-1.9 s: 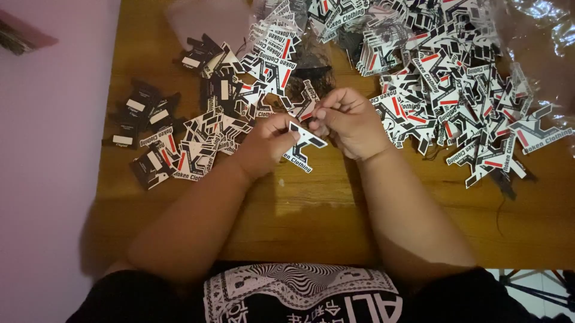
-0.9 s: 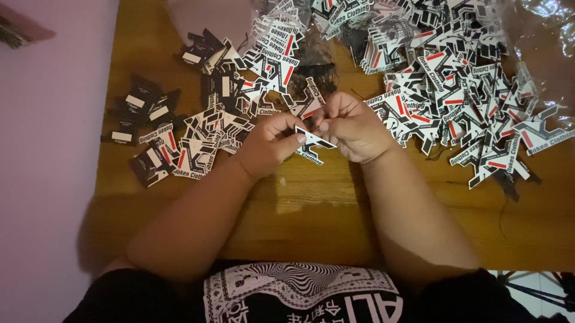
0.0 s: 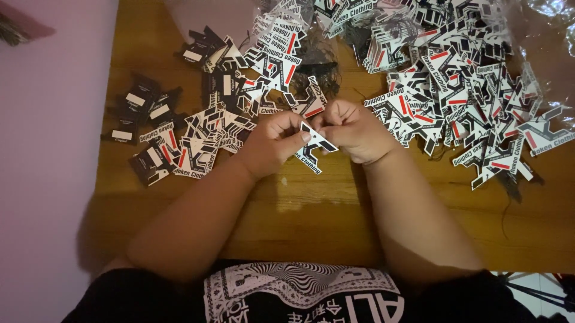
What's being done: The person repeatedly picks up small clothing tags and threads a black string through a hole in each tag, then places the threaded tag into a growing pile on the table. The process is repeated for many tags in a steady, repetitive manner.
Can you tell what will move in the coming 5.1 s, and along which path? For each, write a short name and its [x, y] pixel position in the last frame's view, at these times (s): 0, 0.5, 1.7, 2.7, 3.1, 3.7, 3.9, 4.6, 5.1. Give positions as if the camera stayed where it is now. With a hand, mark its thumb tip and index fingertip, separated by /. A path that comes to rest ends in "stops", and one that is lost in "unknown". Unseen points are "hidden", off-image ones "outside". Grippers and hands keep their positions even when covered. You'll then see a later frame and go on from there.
white printed clothing tag: [314, 146] [310, 137] [301, 131] [295, 123] [295, 124] [294, 127] [288, 117] [290, 119] [295, 136]
left hand: [308, 137]/[311, 134] [303, 129]/[303, 128] [293, 124]/[298, 117] [293, 122]/[288, 112] [301, 129]/[297, 118] [296, 122]/[290, 114] [293, 114]/[282, 110] [300, 122]/[290, 115] [309, 138]/[293, 129]
right hand: [317, 135]/[341, 127] [325, 114]/[313, 101] [326, 110]/[316, 107] [311, 123]/[308, 120] [311, 117]/[311, 116] [307, 127]/[305, 124] [306, 128]/[304, 125] [306, 126]/[307, 123] [310, 122]/[311, 128]

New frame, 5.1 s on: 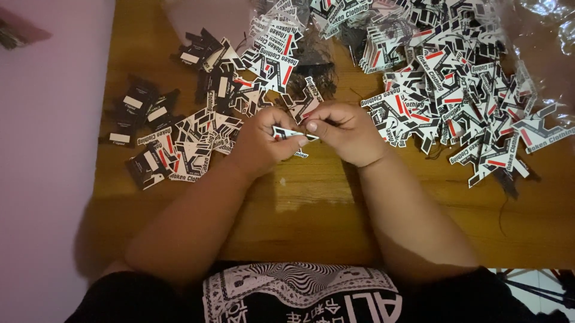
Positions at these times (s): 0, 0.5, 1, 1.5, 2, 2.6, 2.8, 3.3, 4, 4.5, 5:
white printed clothing tag: [292, 137] [286, 126] [347, 56] hidden hidden hidden hidden hidden hidden hidden hidden
white printed clothing tag: hidden hidden hidden hidden [226, 91] [225, 98] [233, 101] [275, 121] [285, 124] [249, 95] [275, 109]
thin black string: [291, 151] [291, 151] [291, 151] [291, 151] [292, 149] [311, 109] [310, 113] [317, 109] [301, 126] [307, 114] [332, 115]
left hand: [305, 139]/[290, 130] [297, 126]/[284, 121] [259, 100]/[252, 86] [261, 114]/[242, 89] [249, 115]/[243, 90] [240, 101]/[237, 80] [228, 89]/[229, 78] [260, 105]/[259, 91] [275, 112]/[274, 105] [223, 86]/[217, 85] [254, 100]/[252, 98]
right hand: [307, 123]/[308, 129] [304, 123]/[308, 113] [363, 83]/[368, 84] [295, 163]/[296, 142] [298, 150]/[301, 143] [312, 116]/[309, 96] [313, 117]/[304, 104] [319, 114]/[320, 103] [299, 132]/[299, 123] [310, 114]/[311, 113] [342, 108]/[355, 121]

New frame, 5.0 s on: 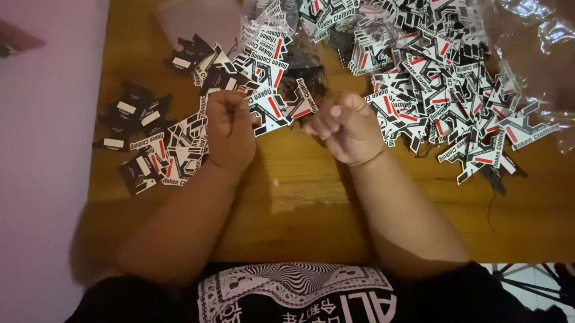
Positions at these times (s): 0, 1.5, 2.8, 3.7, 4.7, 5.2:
white printed clothing tag: [265, 111] [277, 123] [282, 133] [280, 121] stops
thin black string: [316, 115] [300, 115] [297, 121] [296, 118] [293, 123] [300, 118]
left hand: [244, 102]/[242, 101] [278, 126]/[270, 127] [295, 137]/[294, 130] [289, 125]/[283, 128] stops
right hand: [330, 109]/[343, 121] [303, 115]/[303, 116] [302, 123]/[299, 131] [297, 122]/[294, 117] [291, 125]/[299, 114] [296, 118]/[299, 124]

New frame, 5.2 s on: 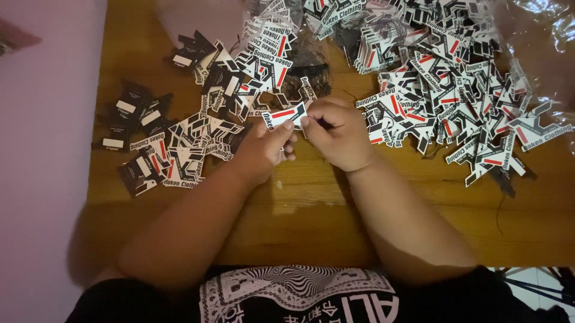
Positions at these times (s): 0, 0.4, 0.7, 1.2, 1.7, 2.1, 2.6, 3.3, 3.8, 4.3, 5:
white printed clothing tag: [286, 119] [285, 116] [284, 116] [285, 116] [282, 114] [281, 117] [288, 125] [302, 144] [285, 122] [292, 144] [285, 126]
thin black string: [306, 119] [308, 113] [303, 117] [299, 120] [303, 118] [305, 115] [305, 121] [305, 121] [294, 129] [296, 121] [299, 122]
left hand: [291, 125]/[290, 131] [288, 124]/[290, 130] [288, 123]/[288, 131] [288, 124]/[290, 130] [281, 116]/[286, 123] [277, 115]/[279, 117] [288, 122]/[287, 116] [297, 145]/[298, 131] [279, 119]/[275, 122] [287, 139]/[291, 133] [282, 118]/[279, 118]
right hand: [302, 119]/[305, 124] [303, 117]/[306, 109] [302, 117]/[305, 113] [302, 119]/[302, 116] [368, 87]/[378, 92] [302, 121]/[306, 109] [305, 122]/[305, 125] [306, 115]/[308, 120] [292, 135]/[294, 132] [298, 123]/[300, 116] [297, 125]/[294, 121]

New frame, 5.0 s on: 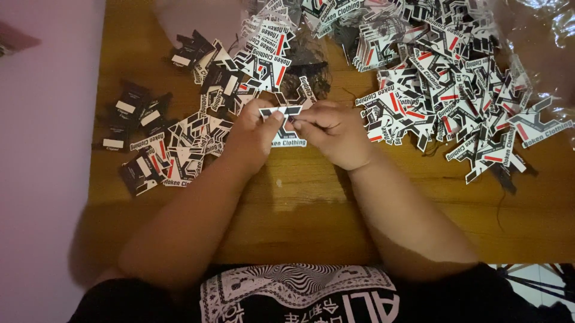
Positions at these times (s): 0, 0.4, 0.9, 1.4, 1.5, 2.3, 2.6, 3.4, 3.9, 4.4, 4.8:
white printed clothing tag: [284, 125] [281, 128] [273, 120] [276, 122] [279, 120] [279, 134] [333, 69] hidden hidden hidden hidden
white printed clothing tag: [224, 83] [224, 83] [224, 83] [224, 83] [224, 83] [224, 83] [224, 83] [237, 88] [240, 91] [254, 83] [269, 103]
thin black string: [297, 120] [301, 124] [288, 133] [289, 128] [292, 124] [300, 131] hidden hidden hidden hidden hidden
left hand: [280, 117]/[278, 116] [288, 130]/[282, 126] [278, 113]/[268, 110] [281, 116]/[272, 112] [287, 120]/[279, 114] [294, 138]/[283, 121] [244, 108]/[245, 91] [251, 115]/[240, 97] [247, 111]/[228, 93] [247, 103]/[248, 90] [244, 99]/[271, 111]
right hand: [296, 123]/[292, 120] [298, 123]/[296, 118] [290, 139]/[289, 137] [291, 134]/[290, 132] [297, 128]/[292, 127] [299, 135]/[302, 139] [351, 90]/[351, 84] [319, 123]/[323, 120] [317, 110]/[317, 112] [302, 132]/[311, 123] [305, 130]/[307, 123]

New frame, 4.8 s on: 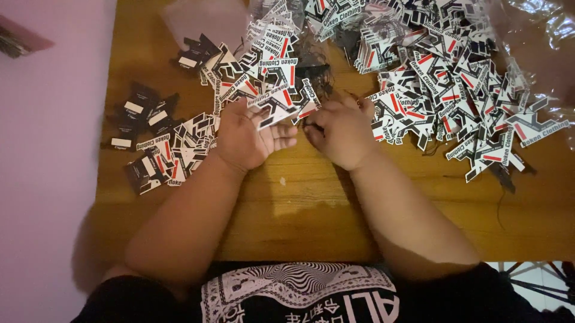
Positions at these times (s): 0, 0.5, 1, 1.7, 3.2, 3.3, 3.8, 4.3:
white printed clothing tag: [273, 104] [279, 101] [286, 103] [278, 92] [282, 102] [289, 109] [283, 120] [284, 119]
thin black string: hidden hidden [319, 126] [333, 93] [294, 135] [300, 132] [311, 124] [320, 111]
left hand: [248, 100]/[275, 112] [273, 107]/[276, 112] [278, 107]/[281, 109] [270, 106]/[266, 102] [274, 114]/[273, 104] [279, 120]/[279, 107] [273, 128]/[273, 110] [274, 125]/[276, 116]
right hand: [307, 131]/[309, 124] [317, 116]/[313, 110] [321, 114]/[326, 109] [344, 87]/[342, 88] [299, 136]/[300, 132] [300, 132]/[301, 128] [306, 123]/[307, 120] [320, 111]/[323, 108]

